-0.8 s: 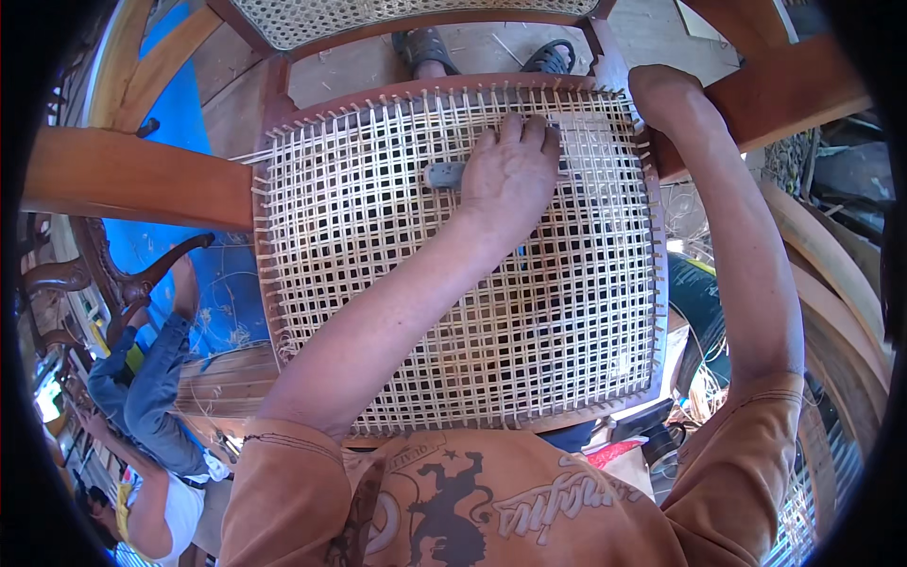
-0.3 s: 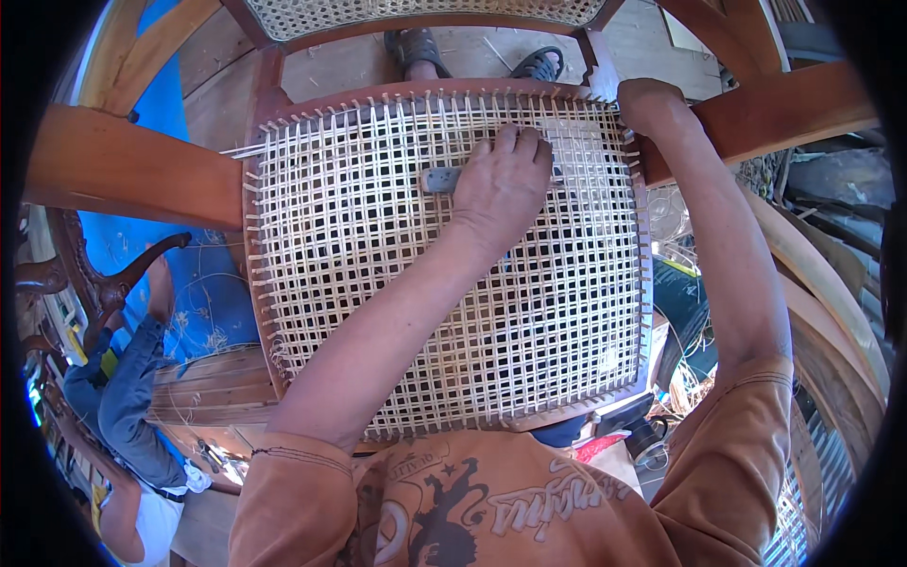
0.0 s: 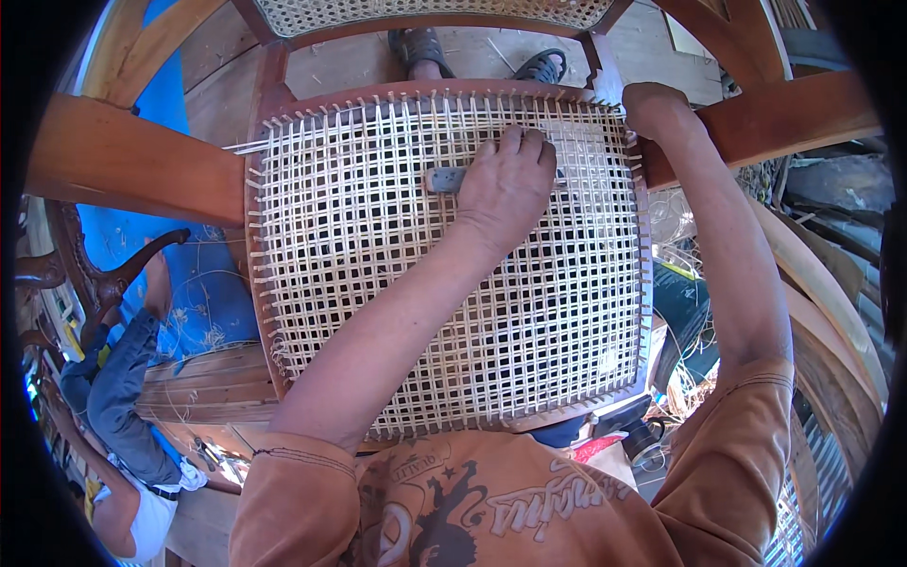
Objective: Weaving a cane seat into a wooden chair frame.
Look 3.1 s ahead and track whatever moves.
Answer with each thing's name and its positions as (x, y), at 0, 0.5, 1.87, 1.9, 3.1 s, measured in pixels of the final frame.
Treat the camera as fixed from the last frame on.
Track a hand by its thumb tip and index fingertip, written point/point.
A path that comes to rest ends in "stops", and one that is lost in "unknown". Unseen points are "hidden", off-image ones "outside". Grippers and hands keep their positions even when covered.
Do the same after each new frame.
left hand: (539, 180)/(542, 152) (534, 174)/(536, 149) (585, 127)/(591, 112) stops
right hand: (639, 113)/(638, 109) (641, 120)/(642, 117) (607, 217)/(615, 188) stops

